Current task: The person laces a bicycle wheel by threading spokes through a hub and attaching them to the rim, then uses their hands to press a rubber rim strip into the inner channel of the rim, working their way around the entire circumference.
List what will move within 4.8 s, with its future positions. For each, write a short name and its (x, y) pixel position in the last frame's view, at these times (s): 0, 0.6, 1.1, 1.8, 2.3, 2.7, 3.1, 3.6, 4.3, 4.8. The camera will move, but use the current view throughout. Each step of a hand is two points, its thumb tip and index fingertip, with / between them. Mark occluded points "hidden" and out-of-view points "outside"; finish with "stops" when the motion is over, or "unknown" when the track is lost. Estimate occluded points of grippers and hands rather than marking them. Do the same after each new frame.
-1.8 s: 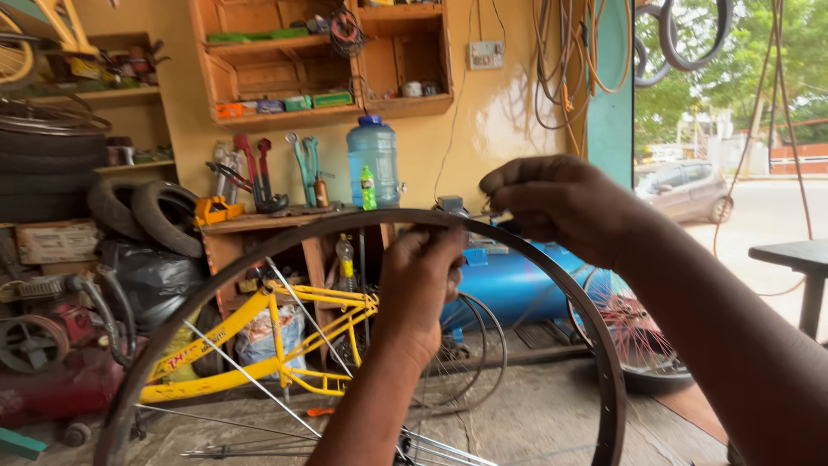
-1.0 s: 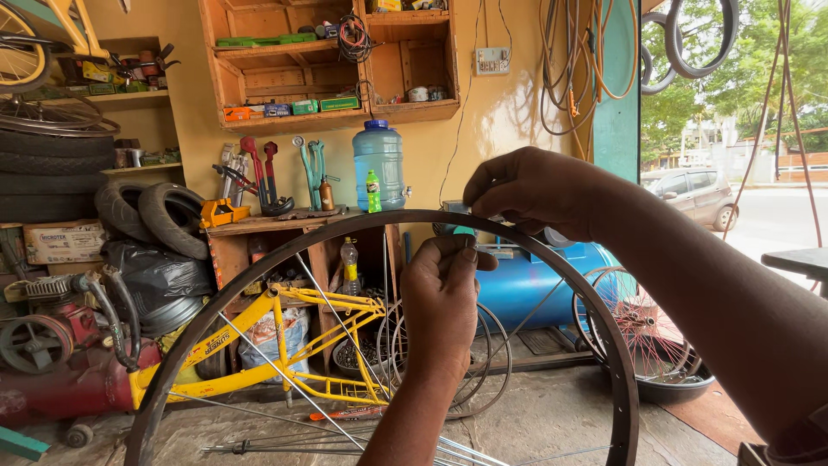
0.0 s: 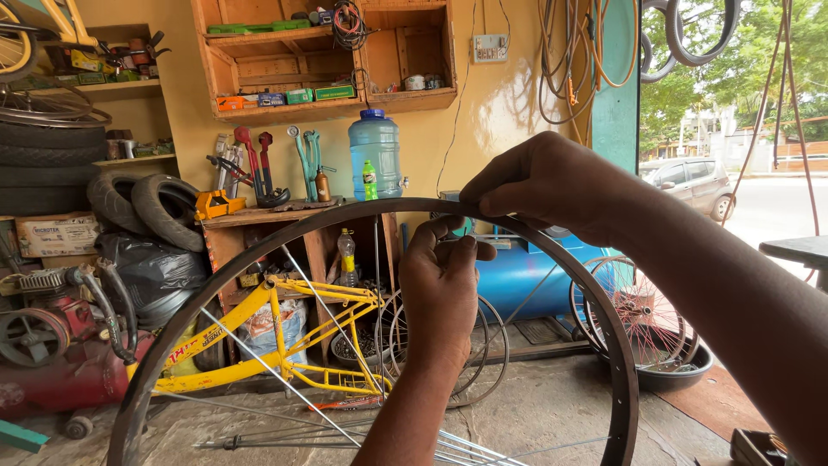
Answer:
left hand: (471, 236)/(470, 220) (470, 229)/(476, 226) (506, 238)/(502, 234) (476, 237)/(484, 228) (489, 235)/(499, 246) (491, 233)/(497, 237) (489, 231)/(494, 236) (481, 244)/(484, 251) (494, 221)/(496, 238) (500, 227)/(493, 233)
right hand: (491, 211)/(472, 200) (489, 215)/(482, 212) (499, 216)/(488, 211) (483, 210)/(483, 211) (488, 225)/(487, 211) (503, 223)/(490, 212) (505, 229)/(486, 217) (504, 213)/(493, 218) (502, 195)/(505, 196) (606, 268)/(582, 248)

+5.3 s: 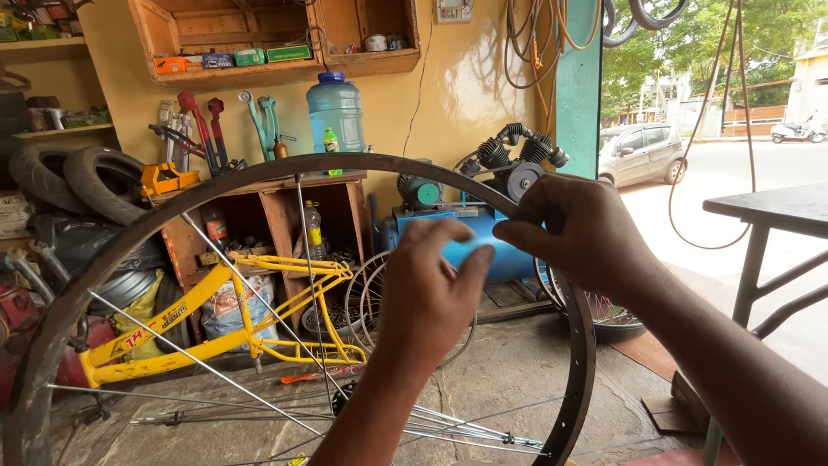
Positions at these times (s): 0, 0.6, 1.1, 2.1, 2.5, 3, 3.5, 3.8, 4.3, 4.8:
left hand: (492, 247)/(471, 234) (496, 351)/(454, 292) (483, 305)/(463, 310) (474, 225)/(480, 205) (473, 224)/(480, 206) (475, 225)/(482, 211) stops
right hand: (502, 235)/(528, 227) (512, 239)/(527, 216) (516, 231)/(521, 218) (509, 192)/(496, 189) (510, 196)/(492, 196) (508, 198)/(492, 192) (509, 200)/(496, 201) (515, 203)/(501, 201) (502, 196)/(486, 188) (505, 203)/(496, 204)

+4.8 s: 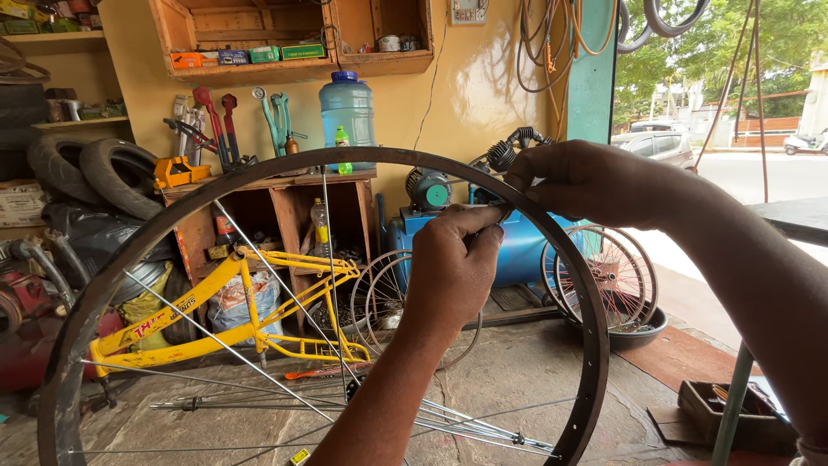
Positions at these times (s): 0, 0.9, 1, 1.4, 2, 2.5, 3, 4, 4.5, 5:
partly laced bicycle wheel with dark rim: (323, 329) (335, 332) (328, 332) (330, 331) (330, 330) (324, 328) (323, 330) (325, 331) (346, 341) (376, 347)
left hand: (500, 228)/(505, 210) (522, 227)/(514, 219) (516, 224)/(508, 220) (508, 219)/(497, 207) (485, 209)/(472, 196) (480, 211)/(472, 197) (484, 204)/(476, 205) (484, 206)/(476, 201) (415, 221)/(413, 209) (435, 220)/(432, 222)
right hand: (527, 202)/(518, 203) (541, 220)/(527, 211) (536, 220)/(519, 211) (525, 212)/(513, 209) (502, 204)/(492, 200) (500, 206)/(488, 196) (501, 208)/(485, 190) (501, 211)/(486, 194) (515, 202)/(509, 195) (480, 204)/(490, 189)

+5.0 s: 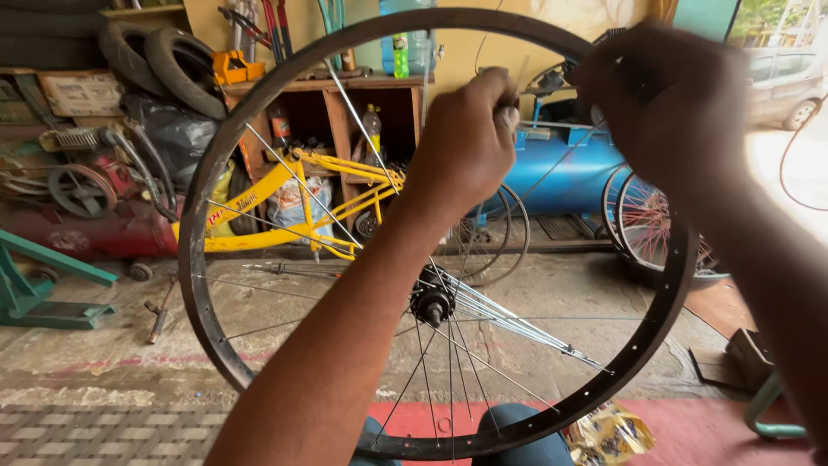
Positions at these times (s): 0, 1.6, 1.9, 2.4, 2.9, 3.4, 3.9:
partly laced bicycle wheel with dark rim: (437, 239) (445, 240) (450, 236) (439, 253) (431, 257) (431, 248) (434, 247)
left hand: (514, 107)/(510, 109) (505, 97)/(503, 95) (514, 86)/(503, 93) (522, 82)/(510, 88) (521, 87)/(512, 79) (517, 85)/(510, 85) (526, 88)/(514, 86)
right hand: (574, 85)/(591, 66) (536, 119)/(548, 129) (765, 88)/(767, 93) (793, 165)/(806, 153) (633, 2)/outside (537, 43)/(527, 37) (534, 59)/(520, 59)

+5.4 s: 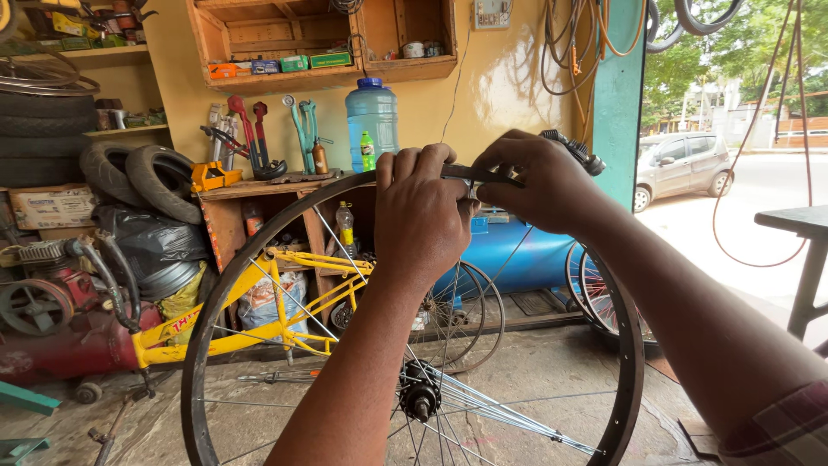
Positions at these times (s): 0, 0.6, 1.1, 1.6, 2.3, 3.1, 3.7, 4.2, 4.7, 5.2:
partly laced bicycle wheel with dark rim: (414, 347) (420, 351) (420, 347) (464, 349) (467, 351) (486, 337) (494, 331) (489, 325) (497, 333) (494, 336)
left hand: (474, 202)/(468, 199) (473, 199)/(464, 197) (474, 205)/(462, 200) (310, 218)/(303, 189) (257, 305)/(248, 277) (273, 358)/(263, 333) (264, 320)/(274, 317) (301, 430)/(296, 419) (291, 447)/(304, 437) (284, 461)/(298, 453)
right hand: (483, 197)/(480, 175) (496, 192)/(506, 168) (466, 216)/(500, 178) (491, 218)/(490, 177) (500, 217)/(504, 177) (540, 206)/(546, 172) (555, 213)/(560, 184) (546, 236)/(548, 210) (529, 329)/(526, 304) outside/(479, 460)

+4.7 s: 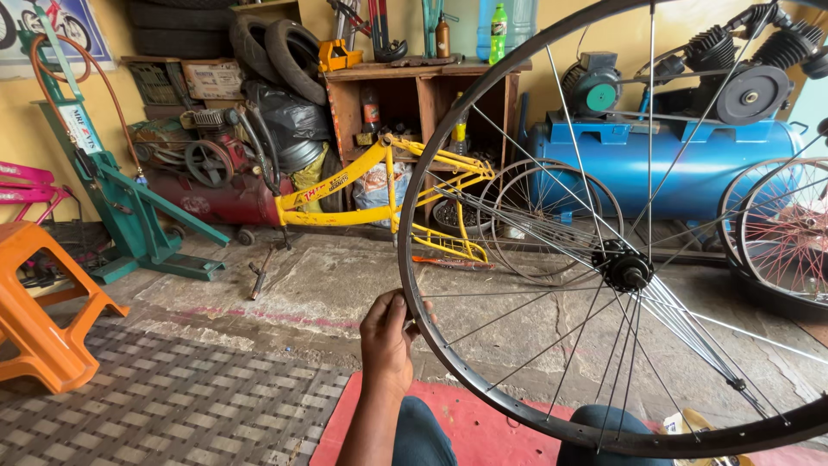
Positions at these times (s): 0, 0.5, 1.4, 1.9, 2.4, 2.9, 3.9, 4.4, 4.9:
partly laced bicycle wheel with dark rim: (631, 233) (626, 238) (635, 233) (636, 232) (617, 217) (588, 230) (522, 198) (530, 192) (534, 184)
left hand: (400, 297)/(411, 293) (394, 306)/(405, 304) (479, 380)/(478, 400) (482, 381)/(491, 395) (527, 412)/(545, 424) (561, 379)/(557, 373) (632, 73)/(624, 2) (609, 77)/(599, 19) (614, 80)/(607, 10)
right hand: (675, 238)/(678, 209) (583, 380)/(575, 357) (664, 317)/(656, 301) (802, 116)/(792, 102) (823, 55)/(821, 49) (705, 44)/outside outside (621, 7)/outside outside

